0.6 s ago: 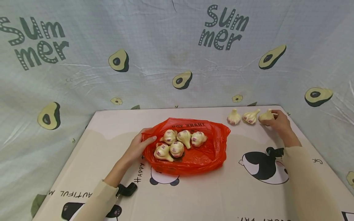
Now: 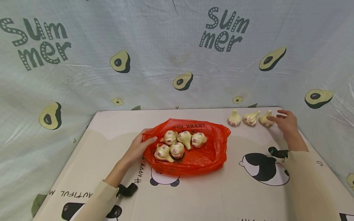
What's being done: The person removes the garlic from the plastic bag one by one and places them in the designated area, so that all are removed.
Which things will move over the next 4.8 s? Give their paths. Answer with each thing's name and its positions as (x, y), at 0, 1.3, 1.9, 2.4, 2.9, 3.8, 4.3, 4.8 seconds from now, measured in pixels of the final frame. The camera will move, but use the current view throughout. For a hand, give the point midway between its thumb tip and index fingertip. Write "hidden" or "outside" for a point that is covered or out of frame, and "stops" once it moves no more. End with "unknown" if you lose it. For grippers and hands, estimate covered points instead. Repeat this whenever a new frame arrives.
right hand: (272, 113) (243, 95) (204, 112) (188, 123) (174, 136) (170, 151) (169, 155) (169, 156)

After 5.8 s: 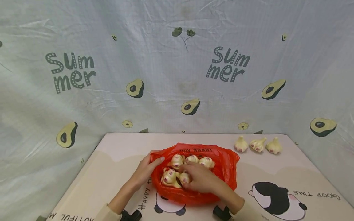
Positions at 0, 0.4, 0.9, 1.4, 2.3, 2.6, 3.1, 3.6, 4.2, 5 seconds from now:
white garlic bulb: (185, 179) (186, 179) (188, 172) (196, 157) (221, 138) (228, 133) (233, 131) (245, 135) (256, 138) (251, 148)
right hand: (178, 181) (181, 181) (183, 175) (190, 159) (216, 138) (222, 134) (228, 132) (239, 135) (251, 138) (245, 149)

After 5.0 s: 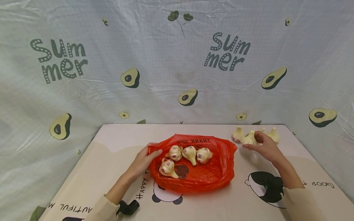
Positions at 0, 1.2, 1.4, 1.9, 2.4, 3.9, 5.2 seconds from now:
white garlic bulb: (249, 140) (244, 146) (243, 146) (243, 146) stops
right hand: (243, 141) (240, 146) (239, 146) (239, 146) (244, 138) (209, 132) (164, 161)

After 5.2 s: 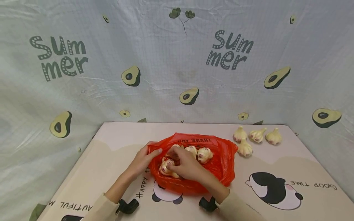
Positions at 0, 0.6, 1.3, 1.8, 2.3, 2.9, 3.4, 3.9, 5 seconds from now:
white garlic bulb: (167, 168) (167, 168) (168, 165) (169, 161) (174, 153) (185, 142) (198, 131) (209, 125) (263, 127)
right hand: (164, 160) (162, 168) (163, 166) (164, 162) (171, 153) (182, 141) (195, 131) (206, 125) (260, 126)

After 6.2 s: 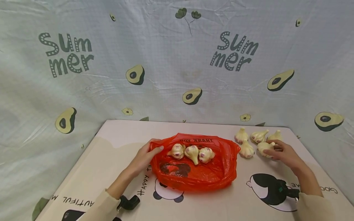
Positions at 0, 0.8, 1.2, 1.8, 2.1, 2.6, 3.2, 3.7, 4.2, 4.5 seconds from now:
right hand: (263, 146) (259, 149) (260, 148) (263, 145) (263, 139) (257, 130) (214, 129) (176, 135) (171, 148) (171, 151)

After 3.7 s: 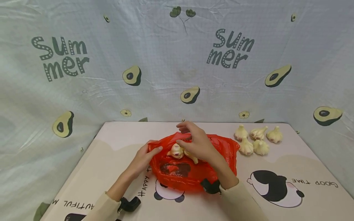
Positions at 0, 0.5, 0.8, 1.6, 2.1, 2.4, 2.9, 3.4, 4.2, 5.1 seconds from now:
white garlic bulb: (176, 151) (176, 150) (176, 151) (175, 153) (176, 151) (176, 145) (186, 134) (193, 129) (211, 127) (244, 125)
right hand: (175, 135) (170, 148) (170, 152) (171, 155) (171, 152) (172, 147) (183, 135) (188, 131) (207, 129) (240, 125)

